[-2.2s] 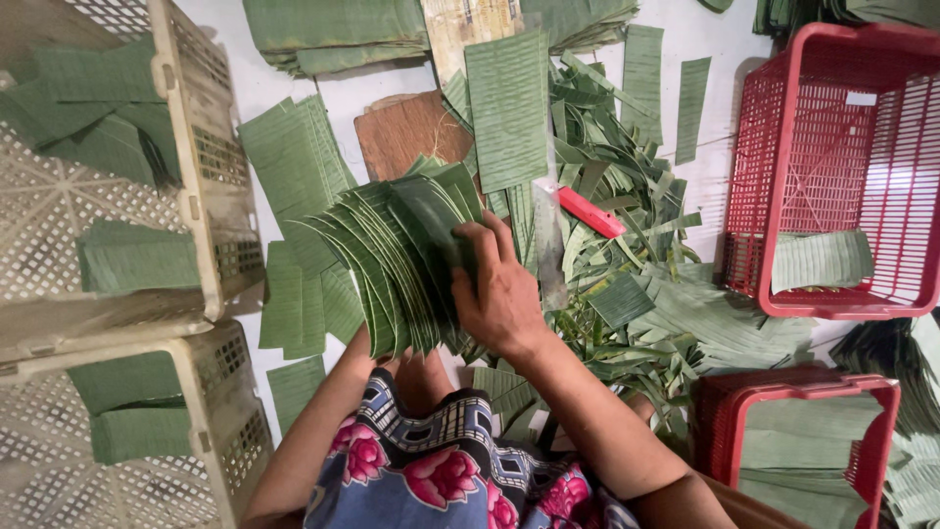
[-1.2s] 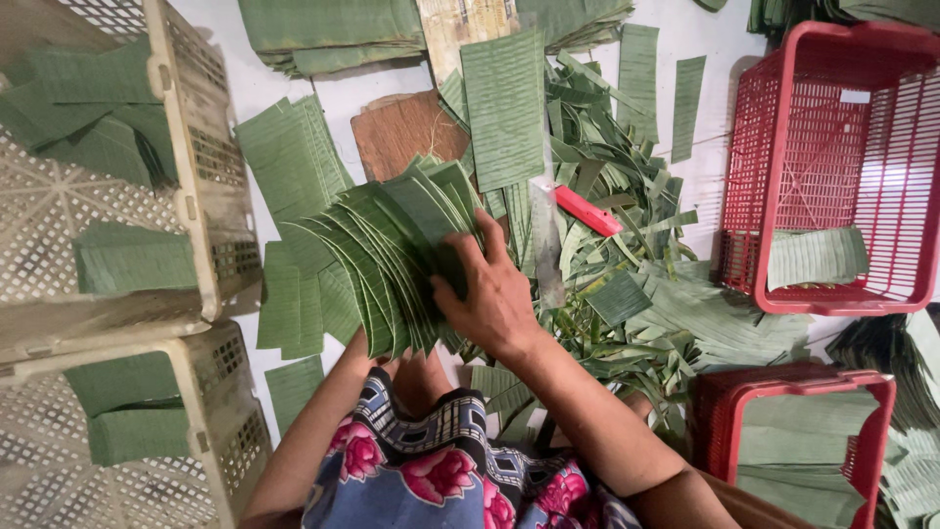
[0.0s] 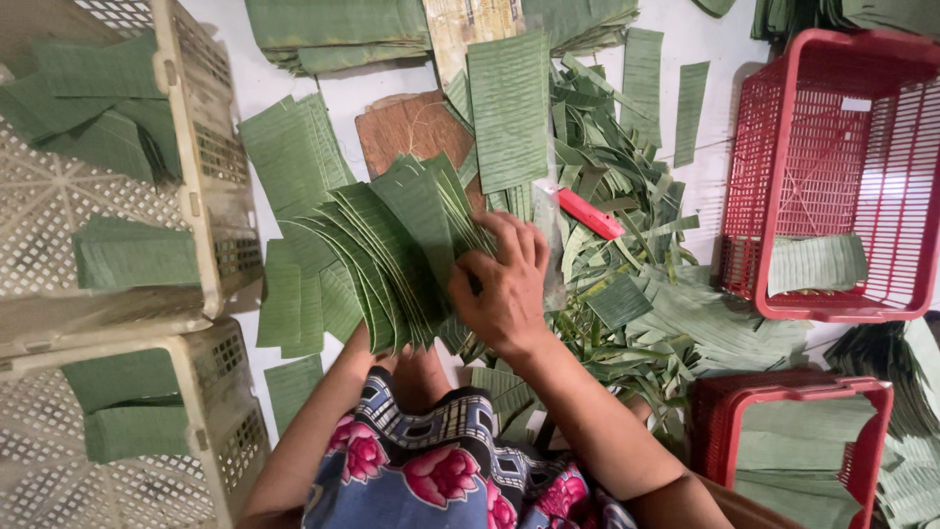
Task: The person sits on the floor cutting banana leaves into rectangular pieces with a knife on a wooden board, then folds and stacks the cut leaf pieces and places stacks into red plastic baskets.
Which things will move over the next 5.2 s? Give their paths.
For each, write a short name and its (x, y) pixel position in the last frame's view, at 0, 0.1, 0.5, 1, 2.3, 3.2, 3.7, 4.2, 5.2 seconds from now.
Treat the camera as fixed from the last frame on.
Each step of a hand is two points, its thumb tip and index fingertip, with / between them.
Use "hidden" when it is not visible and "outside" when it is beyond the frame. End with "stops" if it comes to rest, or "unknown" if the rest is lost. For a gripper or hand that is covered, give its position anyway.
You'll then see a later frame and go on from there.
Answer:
left hand: (405, 308)/(419, 299) (405, 309)/(418, 300) (404, 308)/(419, 300) (403, 307)/(419, 300) (413, 344)/(415, 314) (405, 308)/(437, 308) (415, 274)/(435, 268) (422, 251)/(439, 241) (407, 264)/(421, 251)
right hand: (456, 274)/(463, 266) (444, 275)/(461, 255) (450, 279)/(448, 251) (409, 296)/(434, 246) (456, 247)/(461, 234) (410, 281)/(425, 227) (420, 288)/(435, 245) (444, 270)/(451, 257) (432, 288)/(430, 244)

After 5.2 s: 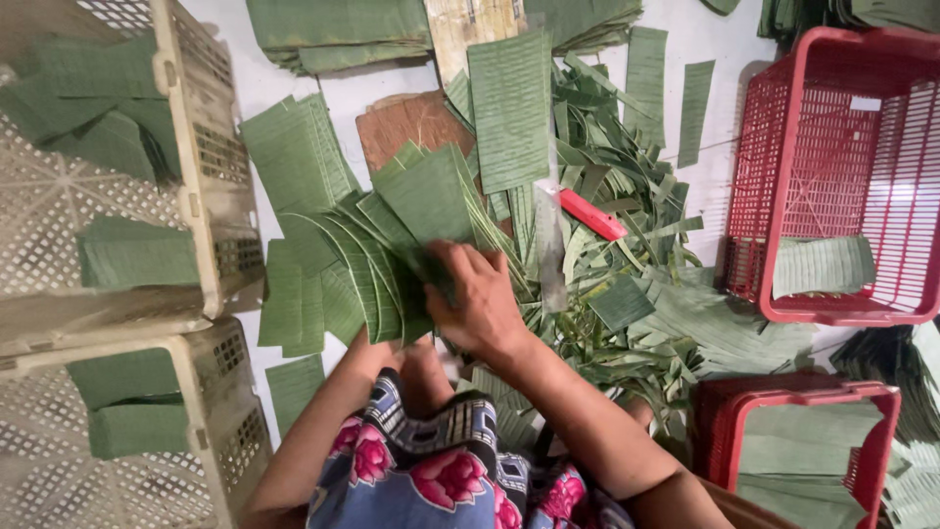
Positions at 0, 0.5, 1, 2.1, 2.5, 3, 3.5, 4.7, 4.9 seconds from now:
stack of cut banana leaf pieces: (399, 247) (402, 242) (414, 229) (418, 220) (417, 232) (261, 250) (171, 256) (294, 243) (339, 226)
pale ribbed rectangular banana leaf piece: (511, 112) (511, 112) (511, 112) (511, 112) (511, 112) (509, 78) (512, 85) (655, 72) (655, 72)
bunch of banana leaf scraps: (592, 191) (592, 191) (592, 191) (592, 191) (592, 191) (592, 191) (592, 191) (567, 176) (576, 175)
left hand: (408, 263)/(423, 250) (428, 274)/(424, 249) (436, 286)/(434, 261) (412, 230)/(431, 213) (412, 249)/(410, 222) (242, 231)/(284, 190) (168, 227)/(198, 206) (257, 227)/(305, 193) (319, 223)/(335, 208)
right hand: (432, 289)/(431, 244) (428, 278)/(438, 264) (408, 293)/(418, 259) (440, 262)/(456, 228) (461, 220)/(491, 175) (490, 131)/(561, 74) (530, 105)/(562, 57) (493, 236)/(500, 228) (548, 236)/(557, 223)

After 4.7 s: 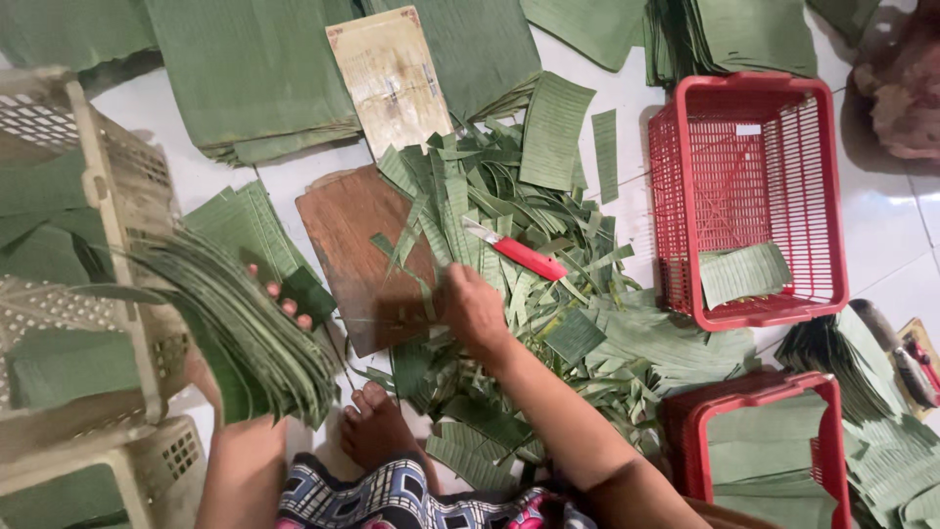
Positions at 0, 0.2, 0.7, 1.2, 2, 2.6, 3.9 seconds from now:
stack of cut banana leaf pieces: (242, 326) (289, 300) (404, 291) (398, 265) (413, 270) (437, 273) (408, 271)
red utility knife: (524, 256) (537, 253) (544, 261) stops
bunch of banana leaf scraps: (496, 228) (507, 224) (517, 223) stops
single green banana leaf piece: hidden hidden hidden hidden hidden (427, 202) (243, 281)
left hand: (201, 316)/(249, 275) (268, 302)/(284, 283) (392, 293)/(391, 266) (388, 286)/(328, 236) (398, 286)/(393, 250) (399, 283)/(395, 257) (385, 278)/(383, 258)
right hand: (444, 288)/(450, 280) (497, 280)/(503, 267) (421, 309)/(426, 273) (441, 276)/(426, 228) (451, 262)/(459, 250) (454, 185)/(450, 169) (465, 287)/(457, 256)

